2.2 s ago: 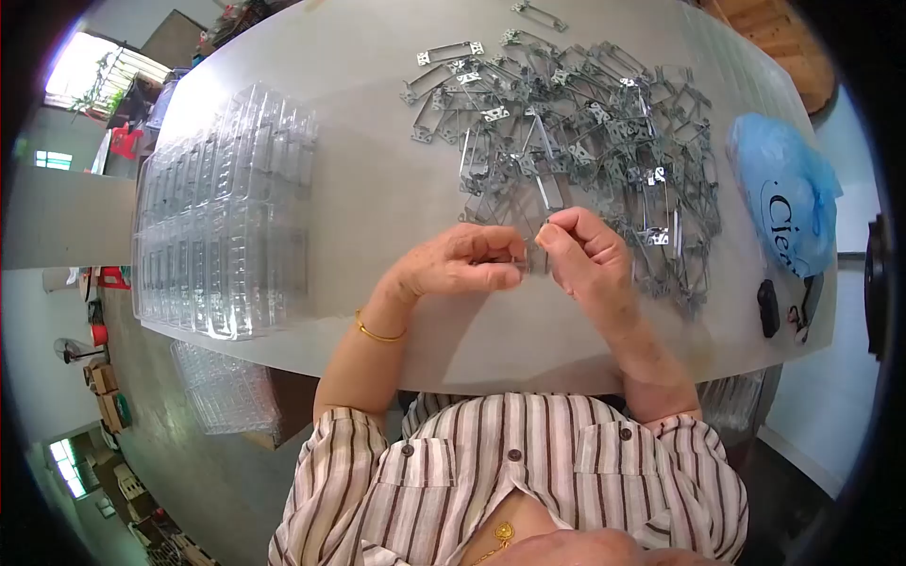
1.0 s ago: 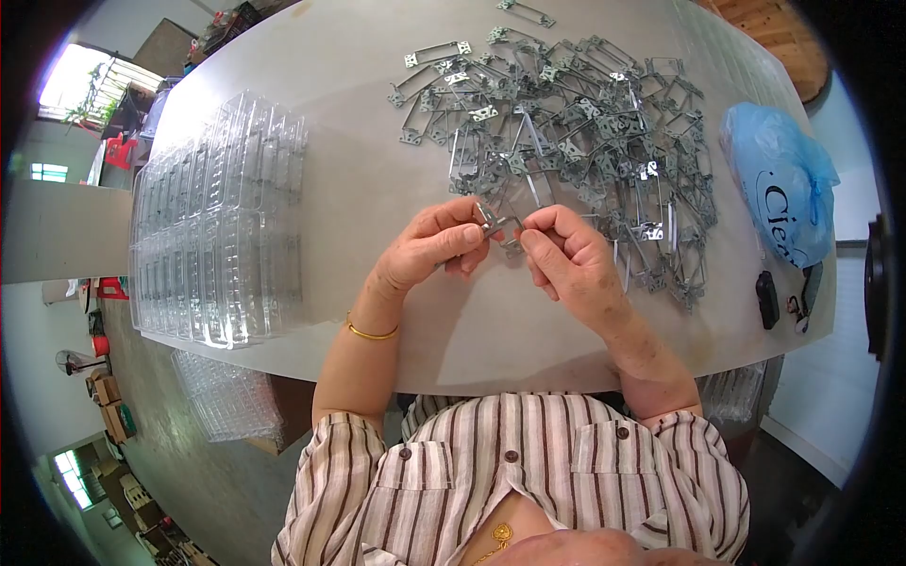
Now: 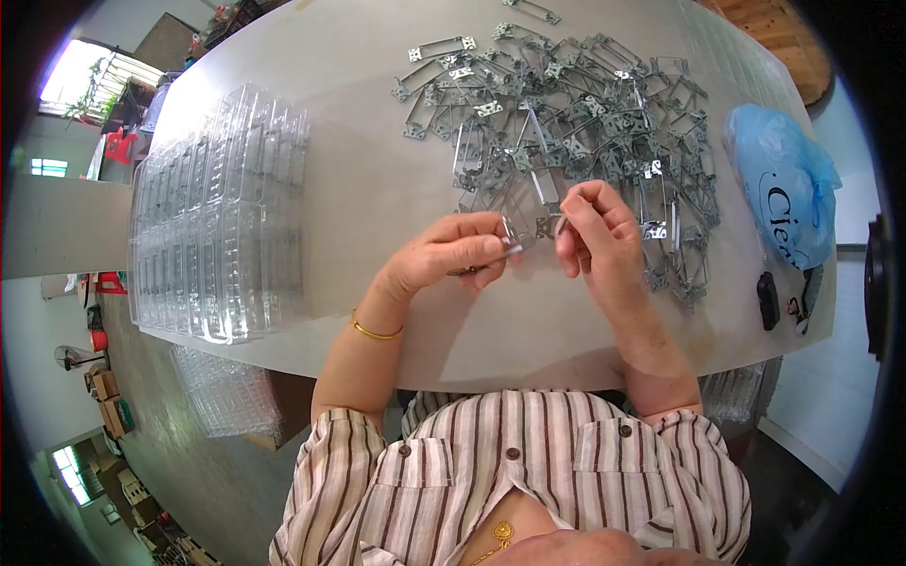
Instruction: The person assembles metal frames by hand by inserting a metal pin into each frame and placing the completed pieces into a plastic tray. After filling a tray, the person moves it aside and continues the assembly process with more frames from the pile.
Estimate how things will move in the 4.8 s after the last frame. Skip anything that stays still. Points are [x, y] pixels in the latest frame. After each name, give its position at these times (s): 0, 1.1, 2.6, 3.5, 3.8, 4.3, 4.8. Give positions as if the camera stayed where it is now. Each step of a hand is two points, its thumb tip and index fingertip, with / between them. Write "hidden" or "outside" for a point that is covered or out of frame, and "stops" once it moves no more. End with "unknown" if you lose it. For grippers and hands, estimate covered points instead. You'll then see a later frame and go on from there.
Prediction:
rectangular metal frame: [491, 246] [494, 243] [510, 218] [491, 226] [490, 227] [495, 231] [503, 243]
thin metal pin: [559, 225] [531, 226] hidden [534, 204] [534, 206] [538, 211] [550, 220]
left hand: [500, 244]/[514, 257] [504, 238]/[525, 231] [480, 262]/[522, 191] [489, 213]/[499, 231] [494, 222]/[512, 225] [502, 237]/[504, 219] [510, 262]/[513, 225]
right hand: [570, 199]/[564, 214] [542, 238]/[541, 245] [573, 200]/[568, 198] [547, 221]/[550, 224] [546, 221]/[551, 224] [544, 224]/[550, 209] [542, 223]/[538, 224]

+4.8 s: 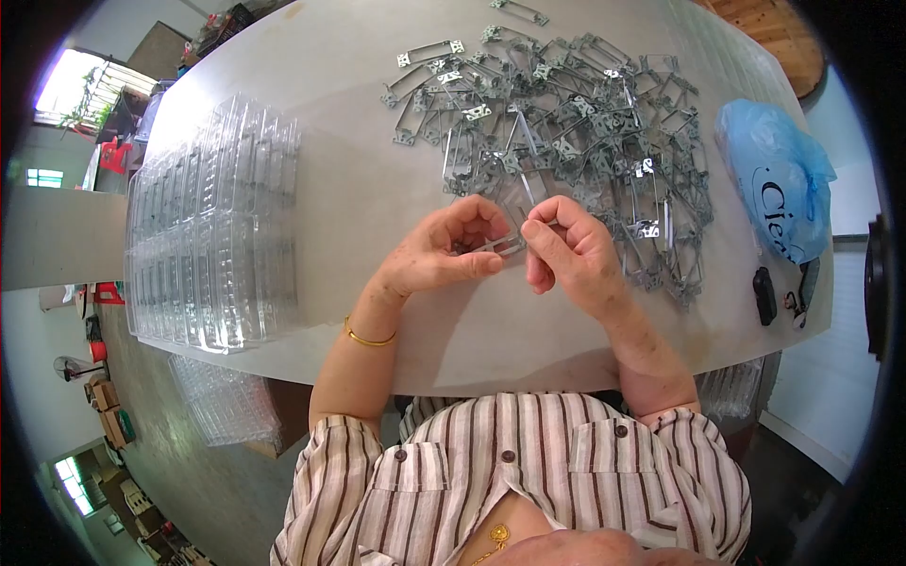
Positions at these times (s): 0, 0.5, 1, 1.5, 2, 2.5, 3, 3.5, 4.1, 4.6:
rectangular metal frame: [493, 248] [484, 241] [470, 231] [470, 231] [476, 228] [493, 247] [488, 245] [474, 233] stops
thin metal pin: [539, 224] [553, 224] [519, 216] [520, 215] [519, 216] [532, 248] [544, 229] [524, 219] stops
left hand: [500, 267]/[503, 229] [485, 245]/[497, 226] [465, 223]/[484, 208] [468, 224]/[486, 207] [472, 231]/[484, 216] [488, 260]/[499, 232] [481, 257]/[501, 242] [469, 224]/[482, 231] [473, 226]/[470, 245] [475, 229]/[474, 247]
right hand: [531, 226]/[527, 228] [566, 202]/[561, 207] [529, 232]/[528, 236] [531, 230]/[530, 237] [530, 228]/[528, 230] [538, 215]/[522, 235] [555, 208]/[554, 214] [536, 231]/[545, 222] [531, 236]/[541, 226] [528, 239]/[540, 227]

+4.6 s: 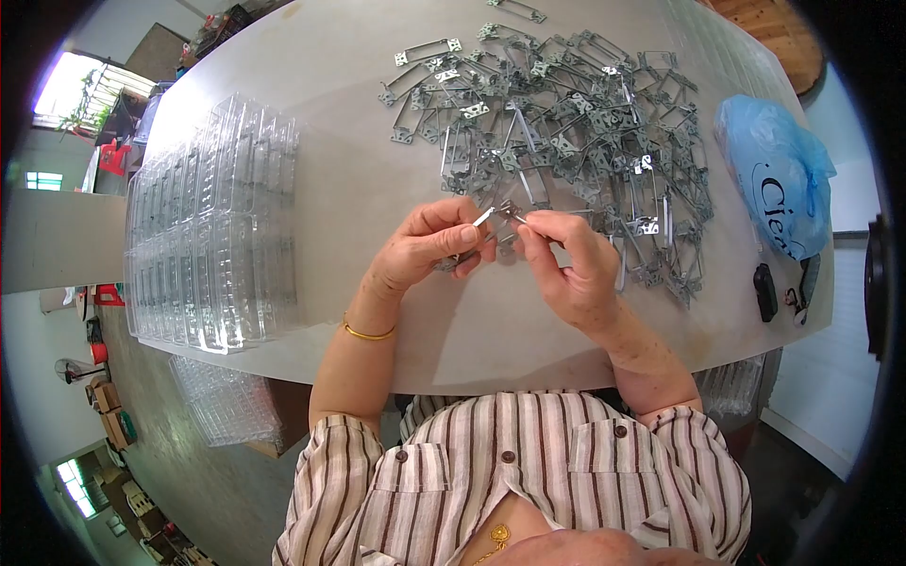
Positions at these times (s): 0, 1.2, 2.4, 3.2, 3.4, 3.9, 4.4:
rectangular metal frame: [474, 232] [478, 229] [508, 221] [522, 222] [526, 223] [527, 220] [512, 209]
left hand: [472, 227]/[471, 244] [481, 238]/[475, 228] [463, 202]/[484, 197] [488, 236]/[491, 225] [488, 239]/[491, 231] [503, 245]/[502, 241] [494, 232]/[492, 232]
right hand: [526, 236]/[538, 224] [527, 238]/[528, 243] [553, 211]/[548, 213] [563, 203]/[556, 204] [564, 204]/[556, 202] [569, 193]/[560, 181] [505, 275]/[498, 275]

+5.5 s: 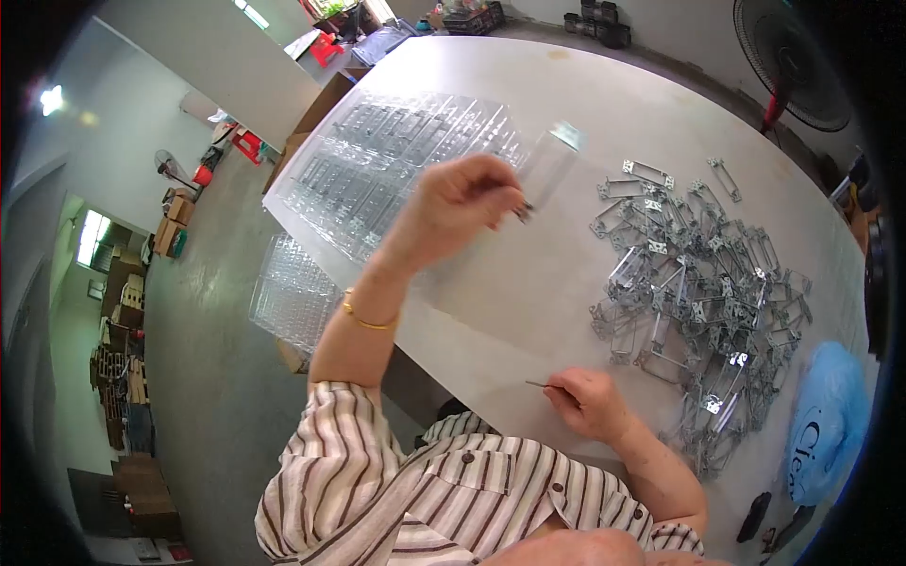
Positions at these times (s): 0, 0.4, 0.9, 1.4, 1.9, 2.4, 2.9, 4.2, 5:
rectangular metal frame: [546, 170] [424, 130] [438, 129] [443, 130] [447, 131] hidden hidden hidden hidden
thin metal pin: [538, 383] [541, 384] [539, 383] [539, 383] [538, 383] [540, 382] [528, 398] [526, 399] [518, 397]
left hand: [518, 200]/[517, 196] [414, 141]/[410, 145] [430, 144]/[424, 145] [432, 149]/[427, 150] [432, 151]/[428, 148] [469, 141]/[465, 135] [651, 299]/[647, 292] [727, 265]/[729, 262] [724, 244]/[727, 236]
right hand: [552, 393]/[556, 388] [552, 391]/[556, 386] [552, 391]/[556, 384] [552, 392]/[556, 386] [554, 392]/[556, 387] [557, 395]/[561, 389] [550, 411]/[553, 404] [541, 410]/[547, 403] [535, 411]/[539, 402]

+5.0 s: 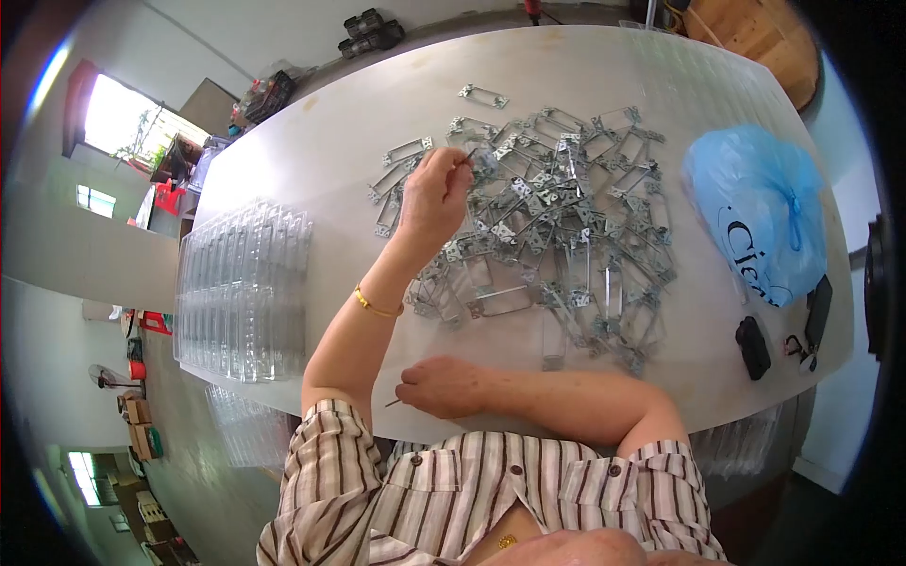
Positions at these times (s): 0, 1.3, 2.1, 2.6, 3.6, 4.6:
thin metal pin: [394, 403] [413, 290] [430, 284] [429, 288] [454, 291] [431, 286]
rectangular metal frame: [476, 160] [390, 292] [404, 298] [415, 304] [425, 318] [400, 305]
left hand: [466, 167]/[465, 158] [377, 268]/[420, 295] [398, 287]/[429, 307] [412, 303]/[433, 305] [417, 319]/[438, 329] [397, 293]/[424, 308]
right hand: [415, 406]/[416, 397] [423, 297]/[423, 308] [439, 292]/[441, 304] [436, 296]/[440, 306] [454, 267]/[453, 279] [438, 299]/[439, 297]

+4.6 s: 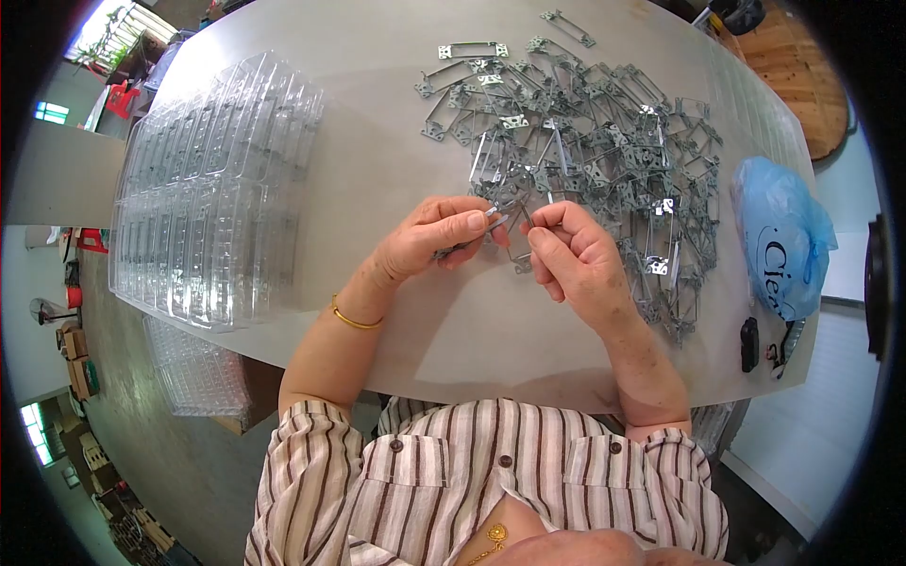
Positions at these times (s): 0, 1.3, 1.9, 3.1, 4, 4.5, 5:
thin metal pin: [527, 215] [554, 217] [529, 223] hidden [526, 214] [524, 221] [524, 224]
rectangular metal frame: [473, 232] [470, 227] [482, 235] [487, 240] [465, 213] [486, 232] [485, 233]
left hand: [483, 214]/[499, 242] [474, 201]/[502, 248] [488, 212]/[504, 251] [464, 197]/[517, 218] [455, 206]/[494, 187] [476, 207]/[510, 233] [489, 217]/[497, 244]
right hand: [537, 234]/[532, 232] [579, 205]/[576, 207] [536, 237]/[548, 229] [539, 240]/[540, 231] [536, 224]/[530, 228] [540, 238]/[534, 244] [537, 240]/[534, 247]

